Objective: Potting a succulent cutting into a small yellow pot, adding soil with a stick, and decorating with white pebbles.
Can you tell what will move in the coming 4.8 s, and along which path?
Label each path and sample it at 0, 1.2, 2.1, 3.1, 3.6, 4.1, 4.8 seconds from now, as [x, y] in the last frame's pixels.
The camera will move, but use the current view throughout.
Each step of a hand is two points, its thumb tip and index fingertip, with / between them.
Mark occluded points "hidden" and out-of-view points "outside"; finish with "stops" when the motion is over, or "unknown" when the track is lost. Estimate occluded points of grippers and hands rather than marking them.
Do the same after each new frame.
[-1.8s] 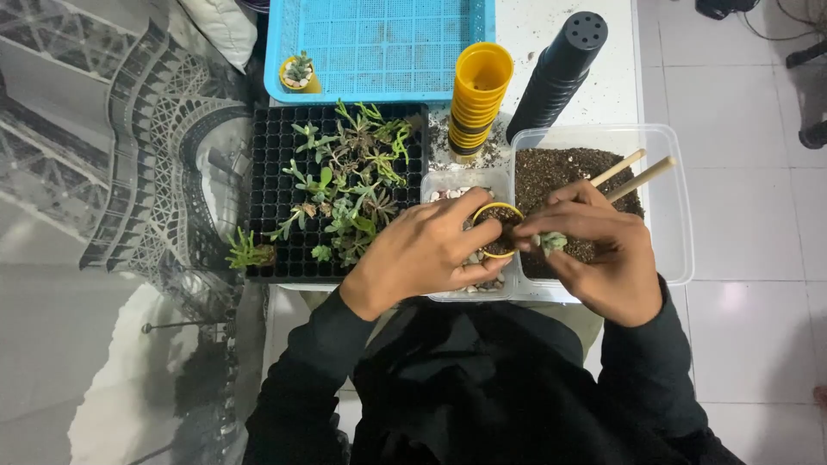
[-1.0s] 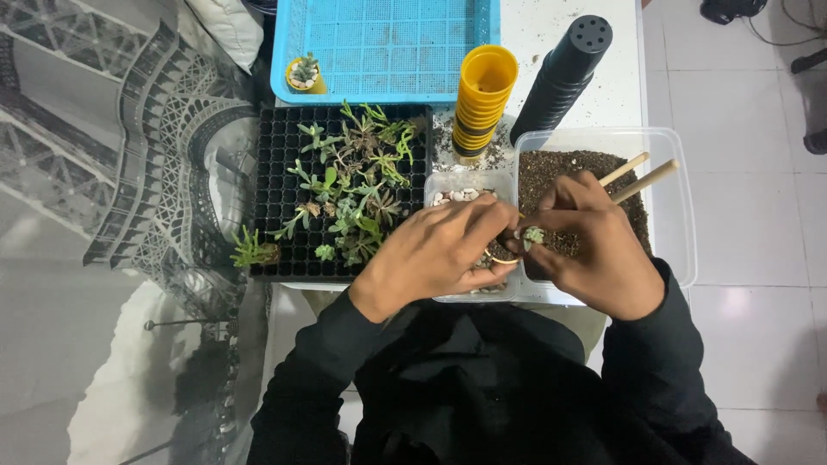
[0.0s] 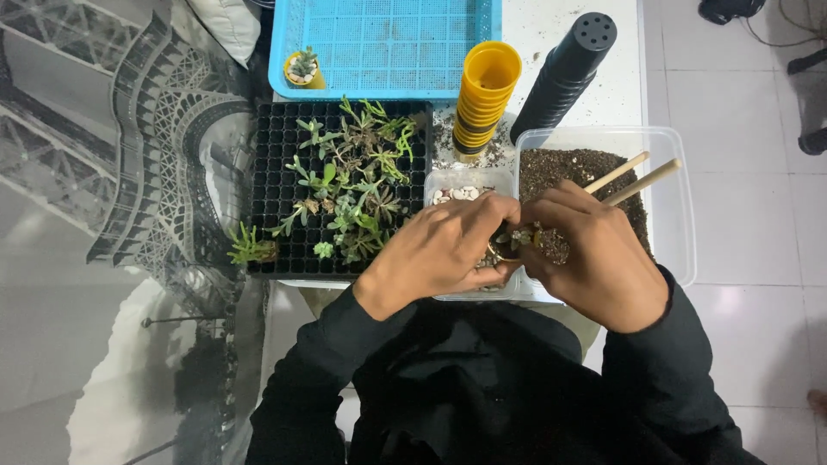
small yellow pot with soil: [509, 240] [505, 217] [514, 212] [517, 210] [513, 206] [518, 211] [510, 203]
pale green succulent cutting: [521, 238] [519, 215] [515, 202] [509, 200] stops
left hand: [515, 261]/[506, 219] [508, 254]/[497, 186] [516, 248]/[497, 217] [508, 244]/[491, 216] [514, 239]/[490, 197] [515, 247]/[489, 210] [512, 240]/[479, 202]
right hand: [530, 251]/[517, 229] [505, 237]/[506, 188] [527, 203]/[524, 179] [557, 228]/[521, 198] [557, 237]/[526, 193] [559, 240]/[522, 199] [545, 232]/[524, 191]

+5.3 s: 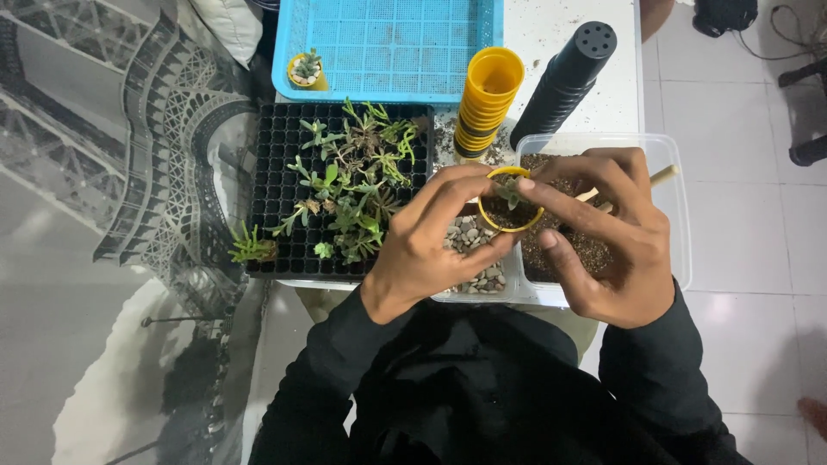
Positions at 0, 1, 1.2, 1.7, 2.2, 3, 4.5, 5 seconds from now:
small yellow pot with soil: [510, 200] [513, 194] [514, 194] [512, 193] [512, 188] [470, 156] [466, 157] [484, 172]
pale green succulent cutting: [509, 192] [512, 188] [513, 186] [512, 185] [512, 182] [469, 146] [467, 148] [486, 164]
left hand: [513, 229]/[493, 187] [513, 226]/[497, 197] [513, 227]/[501, 195] [511, 226]/[497, 199] [511, 219]/[500, 196] [471, 187]/[444, 167] [470, 190]/[430, 160] [488, 206]/[452, 174]
right hand: [541, 226]/[525, 186] [548, 217]/[532, 178] [550, 215]/[538, 173] [544, 227]/[550, 173] [547, 226]/[553, 175] [471, 255]/[459, 245] [466, 252]/[457, 242] [513, 207]/[517, 195]

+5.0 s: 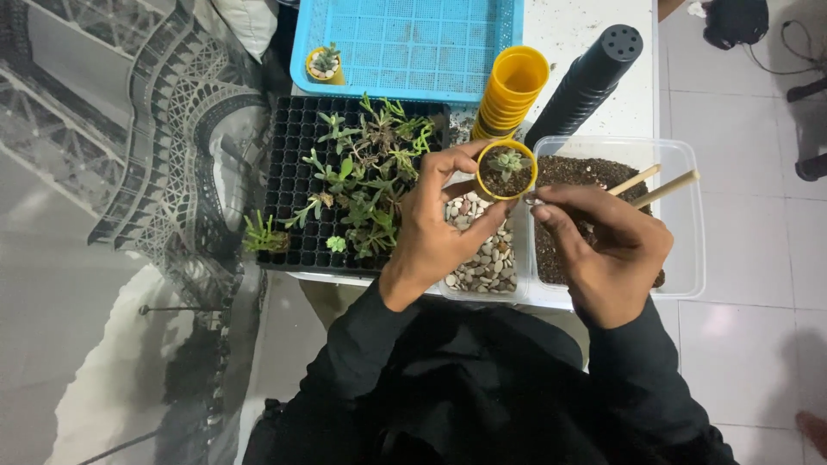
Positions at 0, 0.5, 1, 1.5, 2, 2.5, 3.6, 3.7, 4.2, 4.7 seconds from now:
small yellow pot with soil: [505, 171] [504, 172] [491, 169] [480, 162] [486, 170] [513, 189] [497, 163] [499, 163] [495, 162] [486, 166]
pale green succulent cutting: [508, 163] [506, 165] [493, 163] [479, 152] [485, 161] [514, 182] [496, 153] [499, 153] [493, 151] [485, 152]
mottled white pebble: [530, 198] [512, 189] [498, 186] [476, 182] [484, 189] [508, 208] [493, 183] [495, 182] [487, 183] [472, 183]
oval white pebble: hidden hidden hidden hidden [516, 220] [529, 207] [512, 180] [515, 180] [510, 183] [492, 188]
left hand: [507, 205]/[474, 172] [506, 208]/[472, 173] [498, 203]/[457, 172] [472, 197]/[458, 178] [474, 200]/[472, 189] [497, 220]/[493, 195] [492, 198]/[467, 158] [489, 198]/[467, 156] [493, 198]/[454, 123] [463, 199]/[450, 110]
right hand: [534, 206]/[539, 195] [532, 195]/[531, 176] [545, 193]/[530, 187] [462, 271]/[458, 255] [520, 230]/[504, 215] [529, 215]/[533, 190] [455, 242]/[457, 219] [459, 245]/[463, 223] [469, 251]/[474, 256] [543, 196]/[535, 178]

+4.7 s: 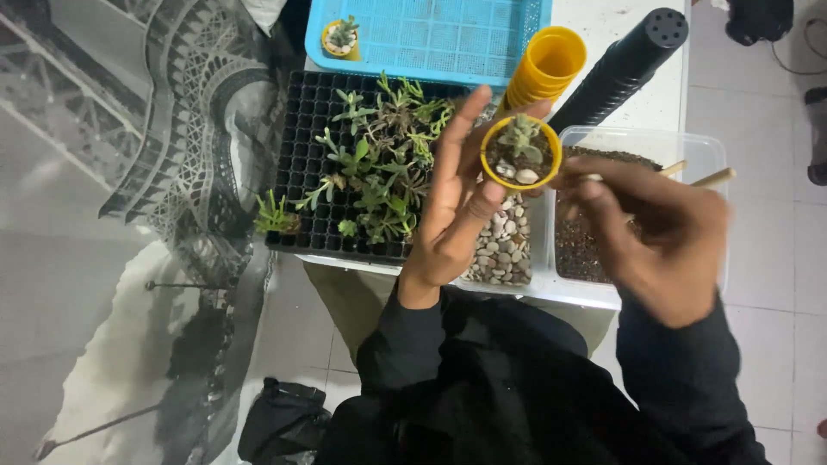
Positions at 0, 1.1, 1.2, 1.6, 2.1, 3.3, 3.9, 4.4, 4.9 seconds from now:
small yellow pot with soil: [521, 152] [546, 168] [547, 168] [542, 168] [495, 159] [519, 168] [541, 173] [542, 173] [486, 159]
pale green succulent cutting: [521, 137] [553, 156] [552, 154] [546, 154] [494, 144] [524, 155] [551, 160] [550, 160] [492, 145]
mottled white pebble: [505, 169] [528, 182] [529, 181] [522, 181] [477, 173] [494, 171] [518, 174] [518, 175] [464, 163]
oval white pebble: [526, 176] [550, 192] [548, 192] [541, 192] [495, 185] [502, 188] [525, 194] [524, 194] [472, 180]
angular white pebble: [589, 178] [575, 184] [563, 189] [555, 191] [506, 180] [515, 192] [537, 194] [535, 190] [482, 177]
oblong white pebble: hidden hidden hidden hidden hidden [585, 204] [553, 197] [549, 197] [497, 180]
left hand: [496, 186]/[485, 91] [523, 198]/[520, 96] [522, 202]/[517, 96] [516, 202]/[508, 96] [480, 195]/[454, 91] [496, 198]/[475, 103] [520, 202]/[502, 105] [523, 203]/[500, 105] [469, 189]/[436, 98]
right hand: [578, 187]/[569, 167] [576, 193]/[577, 175] [566, 202]/[575, 177] [569, 206]/[564, 193] [498, 239]/[481, 222] [573, 215]/[588, 200] [597, 216]/[589, 192] [604, 215]/[569, 198] [484, 246]/[469, 237]

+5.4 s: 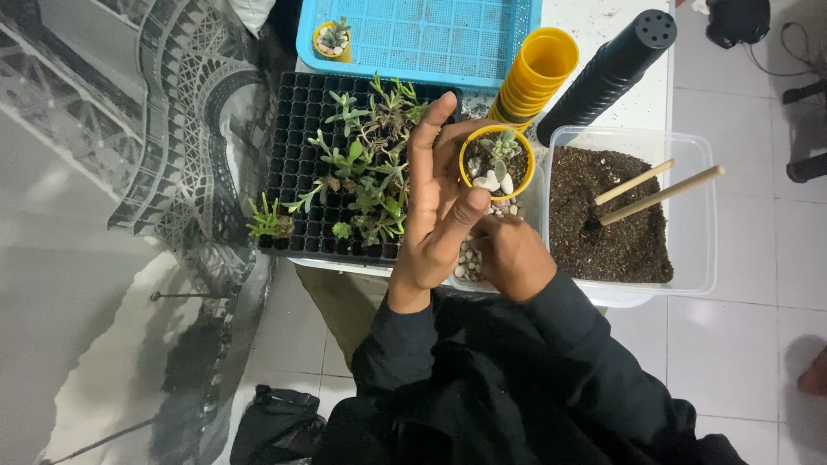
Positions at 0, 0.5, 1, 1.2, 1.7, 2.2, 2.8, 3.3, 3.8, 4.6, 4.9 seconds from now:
small yellow pot with soil: [496, 163] [503, 162] [533, 170] [529, 169] [503, 157] [505, 162] [504, 160] [538, 165] [535, 163] [525, 157] [504, 147]
pale green succulent cutting: [503, 149] [510, 147] [542, 158] [535, 156] [507, 143] [510, 149] [506, 146] [547, 154] [542, 149] [532, 142] [507, 131]
mottled white pebble: [474, 165] [480, 163] [510, 172] [505, 171] [480, 159] [483, 165] [480, 161] [516, 164] [514, 160] hidden hidden
oval white pebble: [481, 183] [487, 181] [515, 189] [509, 187] [485, 177] [488, 181] [483, 179] [517, 182] [514, 177] [504, 170] [485, 163]
angular white pebble: [492, 181] [498, 179] [526, 188] [519, 186] [497, 174] [500, 180] [495, 179] [527, 183] [526, 179] [515, 171] [496, 163]
oblong white pebble: [507, 183] [514, 183] [539, 194] [535, 193] [512, 181] [515, 185] [511, 184] [542, 189] [539, 187] [529, 179] [509, 170]
small rounded white pebble: hidden [534, 207] [552, 184] [547, 184] [522, 170] [524, 175] [520, 175] [553, 182] [550, 180] [539, 174] [519, 163]
smooth off-white pebble: hidden hidden hidden hidden hidden hidden hidden [587, 170] [559, 169] [544, 163] [522, 152]
left hand: [479, 190]/[449, 100] [486, 189]/[460, 98] [518, 201]/[501, 111] [509, 198]/[492, 109] [487, 188]/[464, 103] [489, 191]/[467, 105] [480, 188]/[471, 107] [518, 193]/[512, 108] [514, 186]/[513, 108] [502, 183]/[497, 101] [482, 170]/[475, 99]
right hand: [486, 243]/[484, 241] [534, 215]/[530, 224] [550, 192]/[574, 198] [582, 202]/[569, 177] [542, 215]/[519, 205] [482, 227]/[470, 197] [491, 235]/[479, 231] [577, 175]/[591, 157] [576, 174]/[565, 150] [610, 183]/[572, 157] [527, 238]/[500, 235]

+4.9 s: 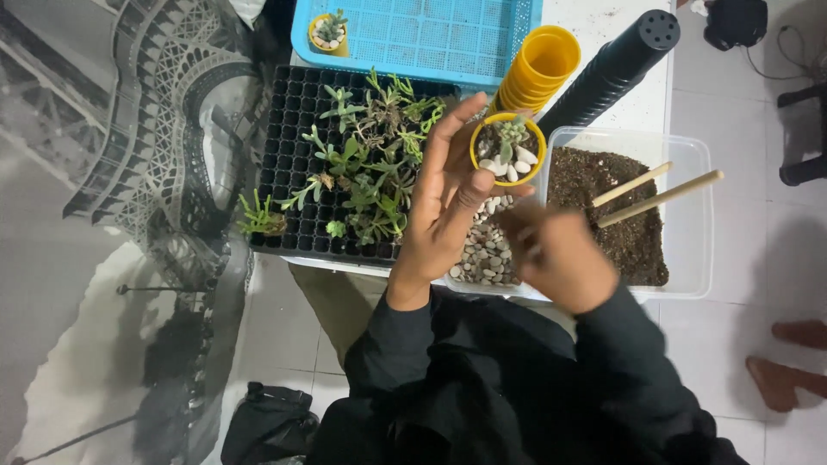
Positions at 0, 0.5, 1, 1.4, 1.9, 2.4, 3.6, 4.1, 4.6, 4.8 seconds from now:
small yellow pot with soil: [508, 150] [485, 133] [504, 160] [525, 179] [535, 181] [523, 167] [534, 187] [531, 183] [504, 169] [508, 172]
pale green succulent cutting: [510, 133] [484, 111] [507, 146] [533, 166] [544, 170] [533, 148] [545, 181] [542, 176] [511, 162] [516, 165]
oval white pebble: [487, 165] [468, 144] [482, 166] hidden hidden hidden hidden hidden hidden hidden
angular white pebble: [499, 165] [478, 144] [486, 177] [505, 191] [514, 193] [501, 173] [511, 193] [510, 190] [483, 178] [486, 181]
oblong white pebble: [512, 173] [490, 150] [496, 182] [513, 197] [521, 201] [511, 178] [518, 200] [517, 195] [490, 184] [493, 187]
small rounded white pebble: [522, 167] [499, 143] [507, 183] [524, 199] [530, 204] [524, 184] [529, 208] [527, 203] [501, 191] [504, 194]
smooth off-white pebble: [526, 155] [501, 133] [509, 174] [526, 191] [531, 196] [517, 172] [525, 195] [522, 192] [496, 179] [499, 182]
chunky white pebble: hidden hidden [525, 212] [552, 199] [543, 200] hidden [547, 203] [541, 198] [516, 185] [520, 188]
left hand: [485, 173]/[478, 99] [486, 165]/[466, 92] [506, 203]/[492, 124] [524, 218]/[521, 128] [533, 222]/[533, 135] [519, 204]/[512, 119] [539, 225]/[513, 120] [537, 221]/[505, 119] [512, 207]/[476, 110] [517, 209]/[478, 109]
right hand: [525, 240]/[498, 237] [474, 255]/[471, 248] [529, 216]/[527, 211] [562, 200]/[563, 192] [565, 209]/[552, 200] [588, 202]/[575, 194] [596, 205]/[577, 203] [572, 210]/[553, 208] [506, 251]/[478, 234] [509, 261]/[483, 216]

